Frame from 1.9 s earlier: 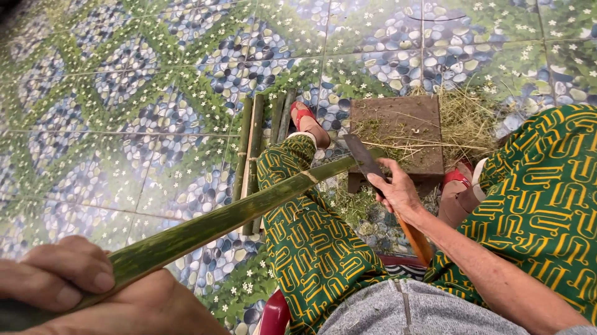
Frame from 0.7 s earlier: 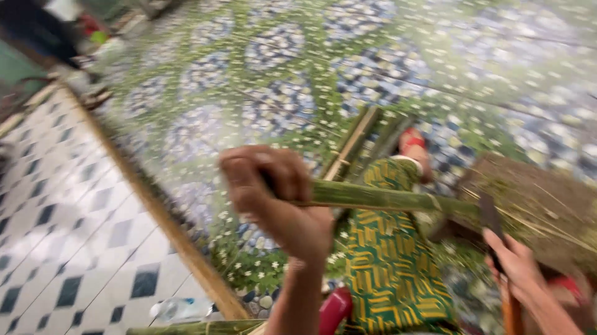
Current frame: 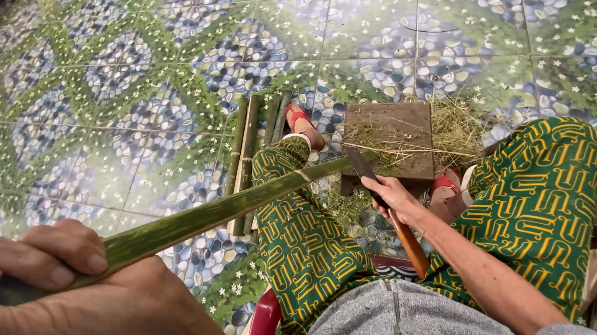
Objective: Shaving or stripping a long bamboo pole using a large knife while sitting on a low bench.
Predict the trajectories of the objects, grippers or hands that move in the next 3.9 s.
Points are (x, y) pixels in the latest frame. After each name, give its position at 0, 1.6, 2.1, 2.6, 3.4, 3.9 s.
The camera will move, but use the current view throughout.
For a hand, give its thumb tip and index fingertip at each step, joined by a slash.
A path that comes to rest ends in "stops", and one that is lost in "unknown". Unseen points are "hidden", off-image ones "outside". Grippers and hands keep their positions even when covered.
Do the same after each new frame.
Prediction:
large knife with orange wooden handle: (382, 203) (374, 202) (365, 204) (374, 201) stops
right hand: (363, 181)/(365, 190) (351, 182)/(353, 188) (345, 185)/(348, 191) (354, 179)/(356, 185) (359, 175)/(362, 183) (359, 175)/(360, 180)

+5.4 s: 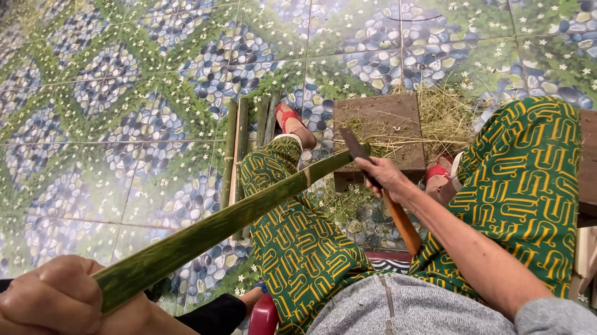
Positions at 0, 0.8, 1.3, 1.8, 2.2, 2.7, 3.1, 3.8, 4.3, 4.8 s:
long split green bamboo strip: (224, 223) (234, 224) (200, 226) (207, 239) (242, 246) (272, 256) (249, 252) (220, 213) (221, 209) (214, 200)
large knife with orange wooden handle: (378, 184) (387, 189) (381, 195) (377, 195) (363, 178) (364, 171) (367, 177) hidden hidden hidden
left hand: (20, 322)/outside outside outside/(6, 299) outside/(38, 293) outside outside outside outside/(36, 279) (85, 251)/(81, 248) (77, 220)/(68, 210)
right hand: (356, 161)/(358, 169) (364, 163)/(366, 168) (366, 175)/(369, 174) (365, 177)/(361, 168) (344, 178)/(341, 165) (345, 171)/(346, 168) (349, 178)/(349, 175) (364, 183)/(357, 162) (365, 180)/(364, 177) (387, 178)/(385, 190)

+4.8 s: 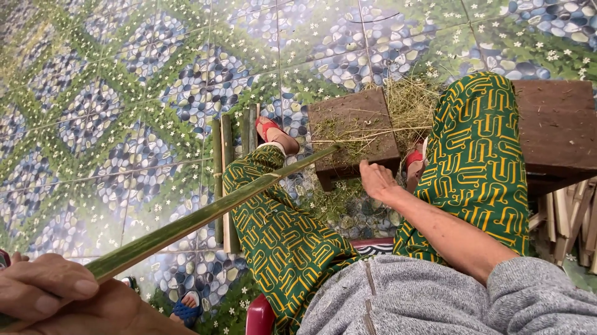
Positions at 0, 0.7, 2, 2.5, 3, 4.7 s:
long split green bamboo strip: (205, 215) (194, 226) (192, 222) (205, 231) (207, 230) (228, 239)
large knife with orange wooden handle: hidden hidden hidden (323, 172) hidden (355, 174)
left hand: (71, 252)/(61, 243) (57, 253)/(50, 252) (16, 246)/(33, 233) (47, 267)/(42, 262) (40, 268)/(38, 260) (12, 266)/(26, 231)
right hand: (363, 169)/(363, 180) (351, 172)/(352, 181) (354, 175)/(359, 173) (330, 178)/(325, 160) (354, 170)/(355, 175) (339, 165)/(352, 179)

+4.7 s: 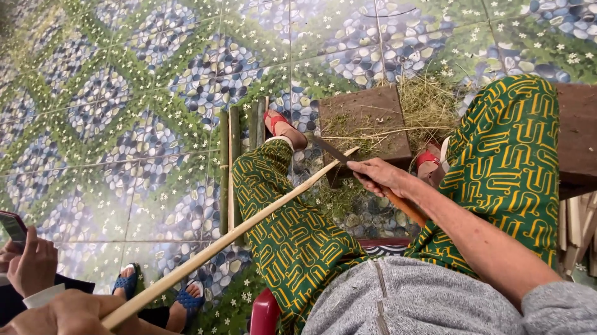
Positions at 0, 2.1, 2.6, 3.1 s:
long split green bamboo strip: (233, 234) (235, 222) (235, 224) (235, 227)
large knife with orange wooden handle: (367, 177) (364, 182) (352, 188) (367, 182)
left hand: (20, 253)/(34, 219) outside unknown
right hand: (350, 166)/(364, 182) (347, 170)/(346, 173) (332, 178)/(339, 184) (349, 168)/(350, 175)

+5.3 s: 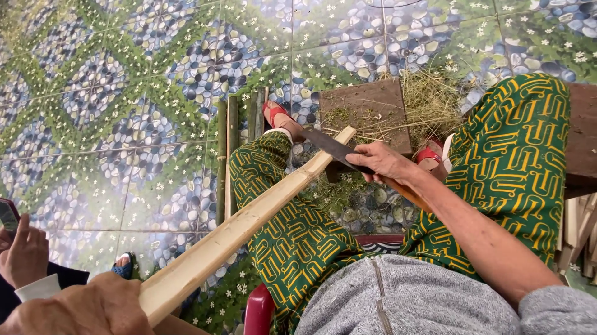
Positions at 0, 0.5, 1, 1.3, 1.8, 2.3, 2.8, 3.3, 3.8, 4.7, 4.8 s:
long split green bamboo strip: hidden (240, 213) (238, 216) (235, 216) (236, 216) (234, 214) (235, 214) (226, 212) (226, 212) (203, 194) (205, 194)
large knife with orange wooden handle: (366, 168) (380, 164) (385, 169) (383, 171) (362, 181) (371, 171) (376, 167) (372, 169) (362, 173) (353, 171) (341, 177)
right hand: (351, 159)/(350, 162) (368, 152)/(369, 156) (365, 153)/(372, 159) (364, 157)/(369, 162) (347, 171)/(349, 177) (355, 158)/(359, 164) (360, 153)/(367, 160) (356, 155)/(362, 160) (348, 160)/(350, 164) (337, 161)/(339, 165) (328, 165)/(334, 171)

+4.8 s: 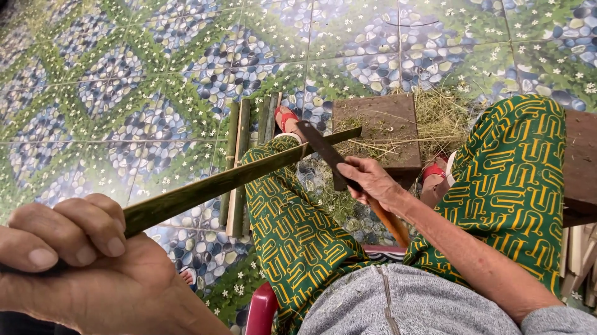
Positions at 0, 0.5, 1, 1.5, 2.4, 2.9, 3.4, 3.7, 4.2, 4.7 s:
long split green bamboo strip: (233, 178) (249, 175) (251, 201) (247, 203) (217, 216) (168, 237) (157, 243) (174, 234) (250, 197) (252, 197)
large knife with orange wooden handle: (351, 181) (384, 176) hidden hidden hidden (380, 168) (385, 172) (389, 173) (389, 177) (385, 172)
left hand: outside/(55, 263) (21, 283)/(75, 256) (134, 317)/(118, 307) (122, 316)/(122, 314) unknown
right hand: (339, 168)/(344, 174) (377, 162)/(378, 166) (371, 161)/(366, 149) (383, 171)/(379, 168) (385, 175)/(385, 167) (378, 169)/(377, 168) (378, 179)/(381, 181) (385, 172)/(388, 176) (384, 177)/(386, 177) (381, 174)/(381, 172)

